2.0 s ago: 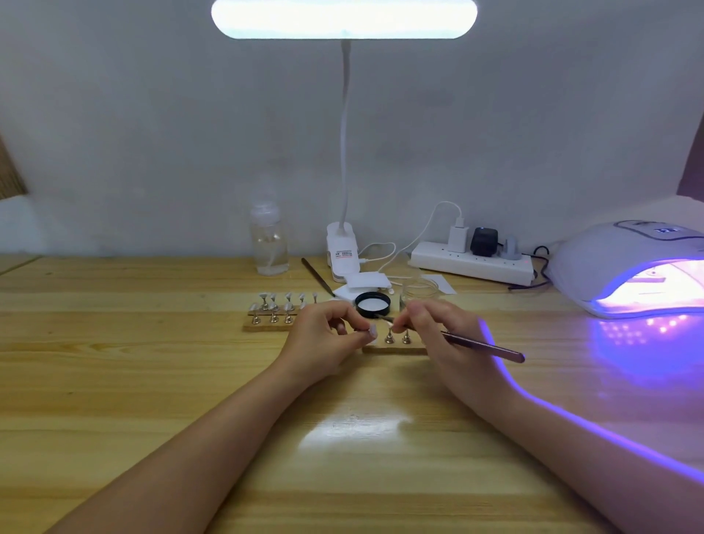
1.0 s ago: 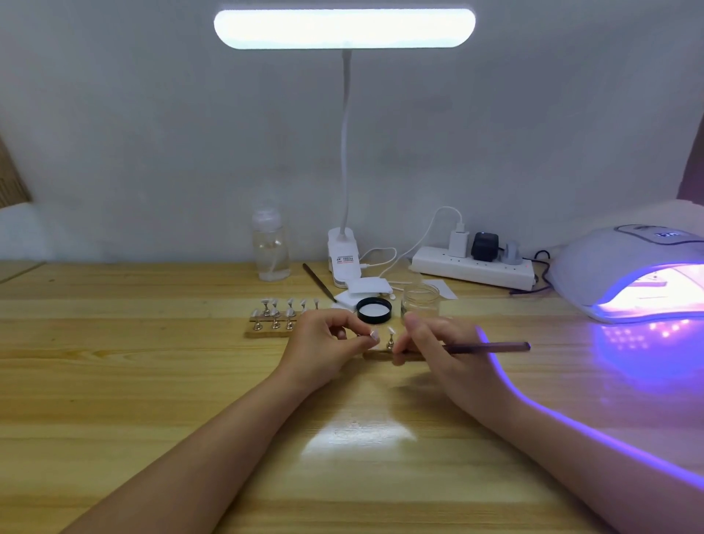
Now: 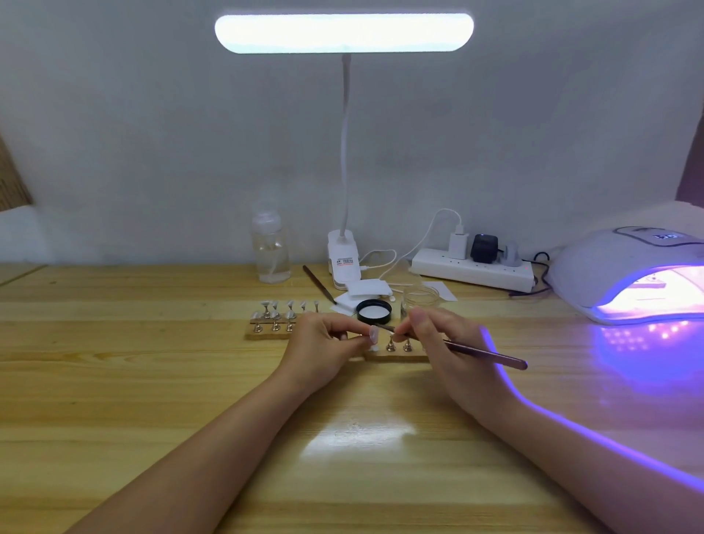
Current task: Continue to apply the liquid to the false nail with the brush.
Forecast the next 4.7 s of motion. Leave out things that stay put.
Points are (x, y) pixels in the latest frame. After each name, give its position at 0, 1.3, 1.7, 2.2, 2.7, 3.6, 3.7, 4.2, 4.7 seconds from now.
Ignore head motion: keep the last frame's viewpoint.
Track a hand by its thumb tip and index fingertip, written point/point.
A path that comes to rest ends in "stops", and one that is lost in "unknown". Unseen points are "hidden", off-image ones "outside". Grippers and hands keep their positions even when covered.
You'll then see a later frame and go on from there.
brown-handled nail brush: (451, 346) (449, 349) (453, 348) (458, 349) (453, 350) (462, 346) (469, 339) (438, 335) (420, 351)
left hand: (381, 337)/(383, 326) (380, 339)/(383, 334) (379, 339)/(383, 333) (381, 339)/(383, 333) (374, 346)/(378, 339) (376, 344)/(380, 341) (378, 342)/(384, 325) (384, 345)/(379, 296) (390, 351)/(379, 295)
right hand: (408, 306)/(396, 341) (403, 305)/(397, 350) (411, 308)/(397, 342) (407, 307)/(399, 344) (406, 308)/(397, 351) (413, 300)/(400, 337) (434, 291)/(411, 319) (398, 316)/(394, 311) (390, 336)/(389, 328)

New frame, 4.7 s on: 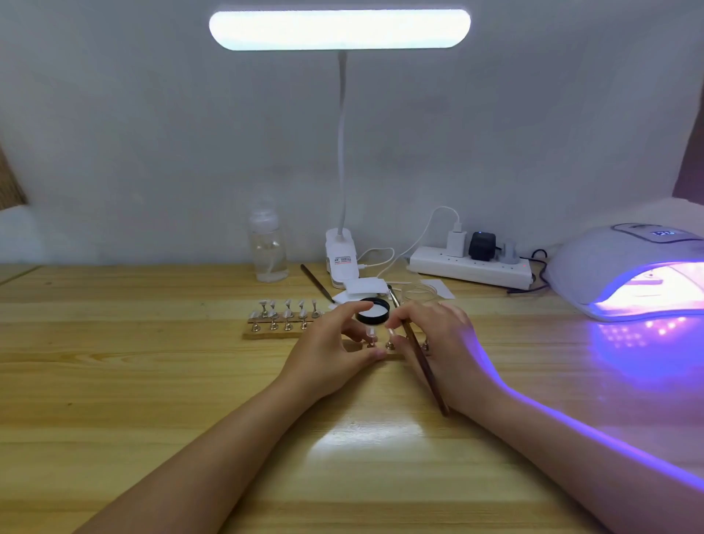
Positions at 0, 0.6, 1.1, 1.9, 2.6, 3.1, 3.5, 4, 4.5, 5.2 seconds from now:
brown-handled nail brush: (418, 350) (426, 349) (490, 248) (475, 254) (470, 300) (465, 336) (470, 339) (466, 334) (457, 334) (471, 333)
false nail on metal stand: (389, 340) (386, 327) (374, 317) stops
left hand: (388, 350)/(377, 295) (382, 330)/(392, 311) (375, 324)/(381, 313) (375, 324)/(378, 315) (374, 322)/(380, 312) (374, 322)/(380, 313) (374, 322)/(381, 312) (373, 320)/(379, 310) stops
right hand: (388, 335)/(387, 327) (383, 336)/(389, 316) (450, 231)/(442, 252) (450, 243)/(456, 264) (437, 275)/(423, 280) (430, 290)/(407, 328) (441, 294)/(408, 329) (429, 290)/(406, 329) (424, 289)/(398, 323) (441, 283)/(408, 322)

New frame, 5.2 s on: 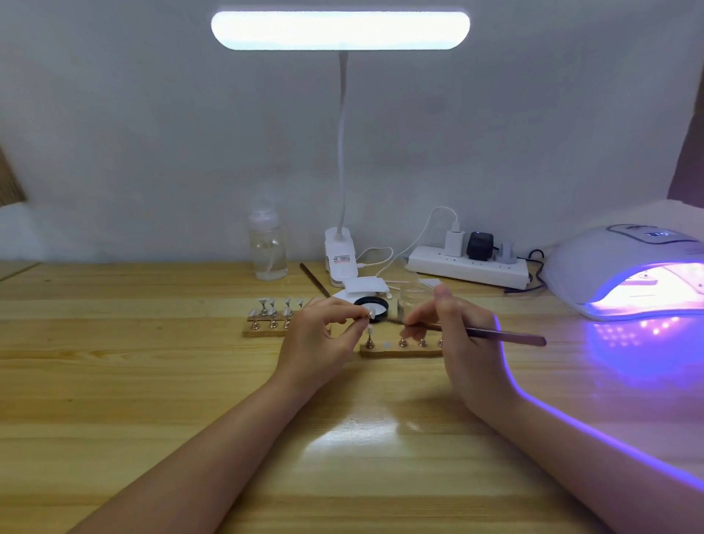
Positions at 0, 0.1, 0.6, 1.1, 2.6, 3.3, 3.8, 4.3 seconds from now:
brown-handled nail brush: (466, 331) (458, 331) (461, 335) (448, 341) (447, 337) (453, 339) stops
left hand: (367, 318)/(372, 308) (367, 319)/(372, 307) (369, 319)/(365, 321) stops
right hand: (437, 281)/(404, 320) (427, 283)/(397, 320) (434, 287)/(403, 322) (419, 296)/(391, 327) (415, 291)/(394, 325) (421, 290)/(396, 334) (421, 291)/(394, 326) (425, 289)/(396, 325)

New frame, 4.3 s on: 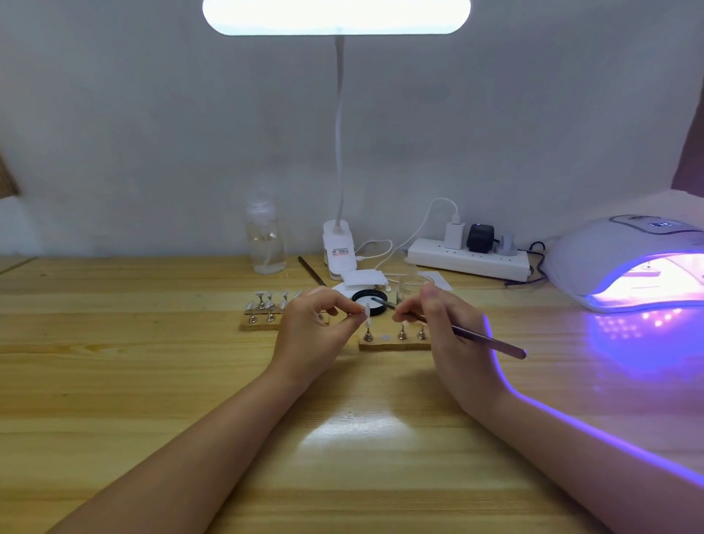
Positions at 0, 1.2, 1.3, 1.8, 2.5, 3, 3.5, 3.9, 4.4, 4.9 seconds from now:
left hand: (369, 315)/(368, 312) (366, 305)/(369, 288) (366, 304)/(369, 287) (363, 305)/(369, 288) (363, 309)/(366, 297) stops
right hand: (424, 280)/(395, 317) (409, 291)/(386, 310) (419, 290)/(389, 325) (408, 286)/(385, 314) (425, 291)/(388, 325) (420, 290)/(389, 324) stops

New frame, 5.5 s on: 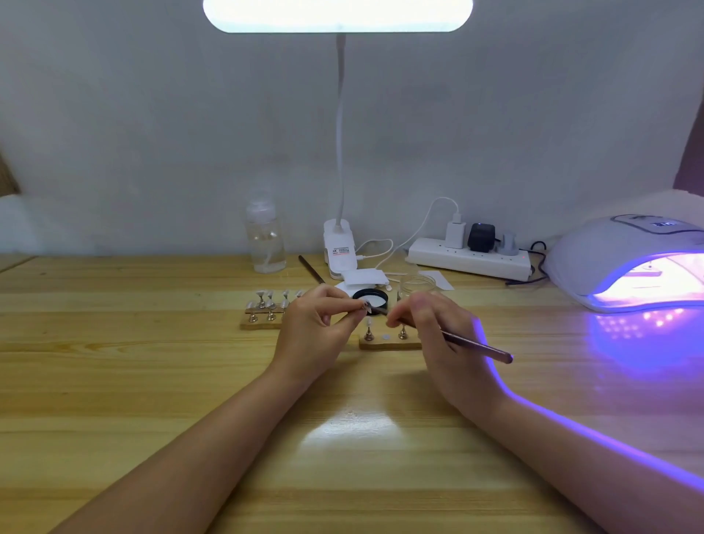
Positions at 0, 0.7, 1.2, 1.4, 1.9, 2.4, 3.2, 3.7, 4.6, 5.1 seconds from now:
brown-handled nail brush: (443, 335) (449, 336) (449, 335) (448, 334) (457, 337) (457, 336) (425, 318) (423, 321) (431, 329) (429, 324)
false nail on metal stand: (366, 306) (368, 308) (367, 308) (364, 306) (364, 309) (364, 308) (382, 309) (385, 325) (381, 332) (381, 332)
false nail on metal stand: (403, 333) (403, 333) (403, 333) (403, 333) hidden hidden hidden hidden (397, 330) (387, 314)
left hand: (366, 311)/(370, 291) (368, 311)/(373, 295) (367, 312)/(372, 293) (366, 311)/(370, 290) (369, 314)/(373, 303) (370, 312)/(374, 305) (390, 323)/(392, 296) (388, 339)/(379, 284) (383, 338)/(375, 290) (386, 323)/(395, 307)
right hand: (417, 293)/(387, 322) (424, 291)/(392, 329) (424, 291)/(392, 328) (423, 291)/(389, 315) (423, 289)/(395, 323) (430, 283)/(395, 324) (380, 313)/(385, 300) (386, 316)/(390, 310) (392, 331)/(398, 318) (381, 321)/(392, 308)

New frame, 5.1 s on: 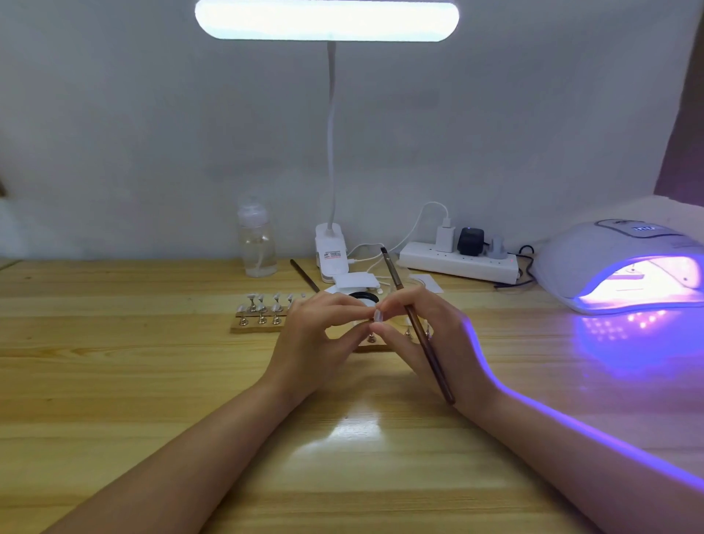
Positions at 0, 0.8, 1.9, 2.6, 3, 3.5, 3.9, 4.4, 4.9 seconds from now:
brown-handled nail brush: (418, 326) (436, 255) (475, 273) (442, 326) (443, 328) (442, 330) (446, 326) (452, 329) (452, 329)
false nail on metal stand: (377, 316) (360, 305) stops
left hand: (376, 325)/(384, 309) (361, 310)/(366, 305) stops
right hand: (371, 323)/(381, 310) (402, 246)/(423, 271) (455, 234)/(439, 261) (420, 283)/(387, 311) (416, 287)/(388, 324) (416, 285)/(386, 320) (424, 281)/(389, 310) (421, 279)/(392, 318) (413, 280)/(395, 321)

